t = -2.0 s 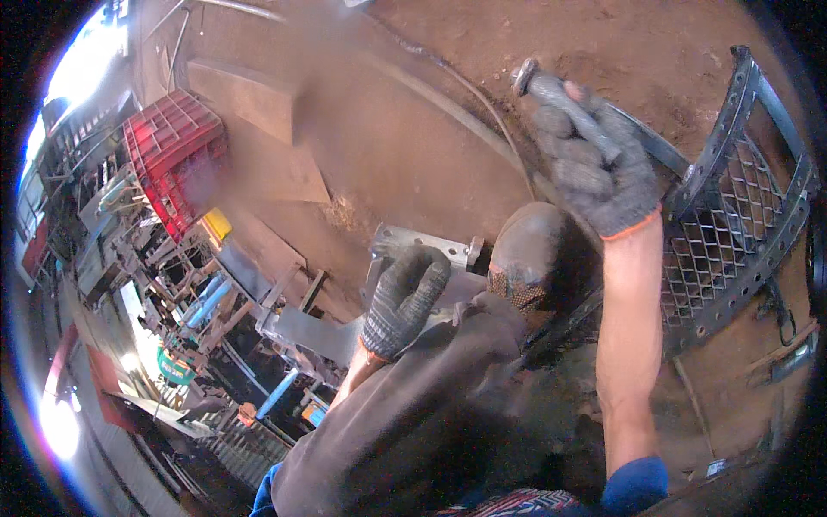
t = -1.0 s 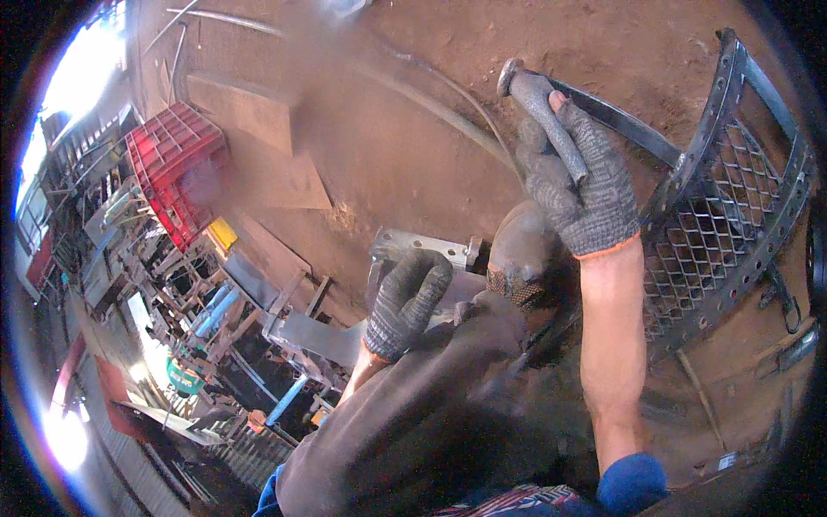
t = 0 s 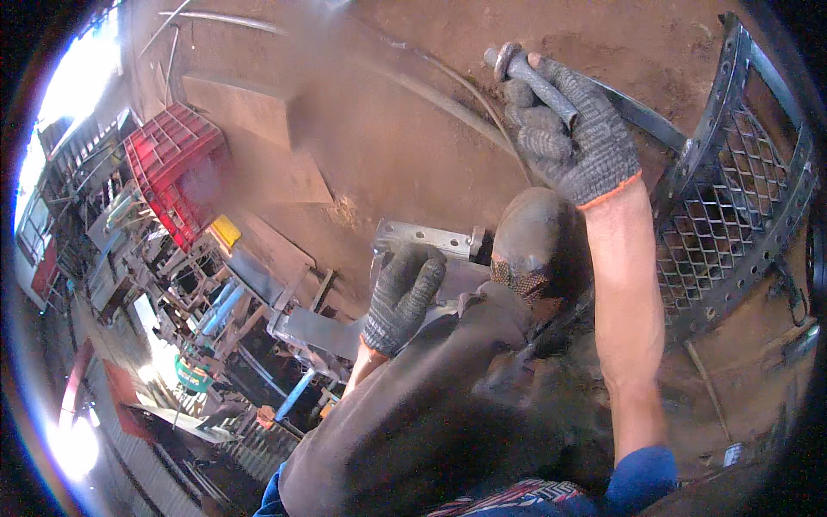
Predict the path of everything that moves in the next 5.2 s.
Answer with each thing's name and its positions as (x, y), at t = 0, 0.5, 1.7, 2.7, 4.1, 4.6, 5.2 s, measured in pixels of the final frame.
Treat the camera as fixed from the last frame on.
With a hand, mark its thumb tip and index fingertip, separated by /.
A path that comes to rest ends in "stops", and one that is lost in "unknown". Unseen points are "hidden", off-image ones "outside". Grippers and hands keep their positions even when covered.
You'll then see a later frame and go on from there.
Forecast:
folded grey sandpaper: (540, 88) (530, 99) (548, 126) (497, 107) hidden outside outside
left hand: (434, 269)/(434, 261) (446, 265)/(446, 259) (428, 246)/(429, 243) (424, 267)/(426, 262) (323, 274)/(315, 258) (254, 331)/(271, 327) (564, 440)/(576, 432)
right hand: (541, 68)/(512, 73) (523, 129)/(519, 84) (541, 156)/(539, 121) (490, 147)/(485, 90) unknown

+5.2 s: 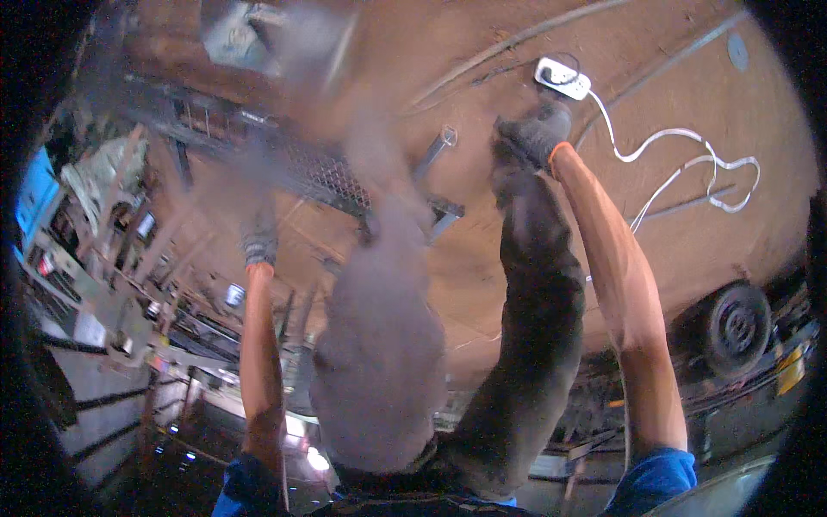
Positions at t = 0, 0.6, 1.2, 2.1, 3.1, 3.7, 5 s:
folded grey sandpaper: (519, 142) (490, 117) (468, 128) (464, 132) (469, 126) stops
black metal frame with mesh: (291, 158) (348, 177) (333, 166) stops
left hand: (265, 204)/(263, 201) (278, 156)/(268, 162) (264, 136)/(255, 144) stops
right hand: (500, 116)/(514, 132) (495, 129)/(476, 117) (468, 138)/(470, 138) (469, 131)/(465, 138) (481, 138)/(466, 132) (489, 136)/(477, 128) (481, 143)/(458, 128)

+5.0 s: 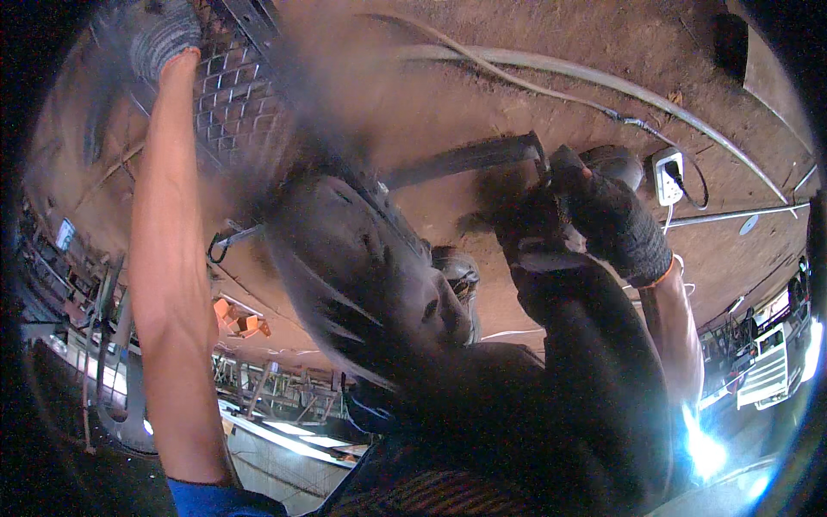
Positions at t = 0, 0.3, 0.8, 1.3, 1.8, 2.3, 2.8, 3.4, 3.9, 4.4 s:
folded grey sandpaper: (566, 168) (553, 161) (560, 162) (555, 161) (554, 159) (558, 166) (554, 179) (553, 181) (535, 162) (534, 159)
black metal frame with mesh: (240, 90) (231, 101) (239, 94) (235, 102) (236, 98) (240, 91) (226, 87) (208, 98) (222, 100) (237, 97)
left hand: outside/(134, 7) outside/(133, 10) outside/(128, 7) outside/(135, 9) outside/(133, 6) outside outside/(134, 8) (140, 27)/(128, 41) (150, 31)/(137, 45) (153, 19)/(139, 31)
right hand: (569, 206)/(551, 160) (565, 207)/(549, 160) (565, 211)/(553, 175) (568, 208)/(552, 164) (559, 229)/(548, 178) (569, 212)/(559, 171) (576, 215)/(564, 186) (569, 200)/(542, 181) (547, 177)/(530, 184) (561, 195)/(550, 168)

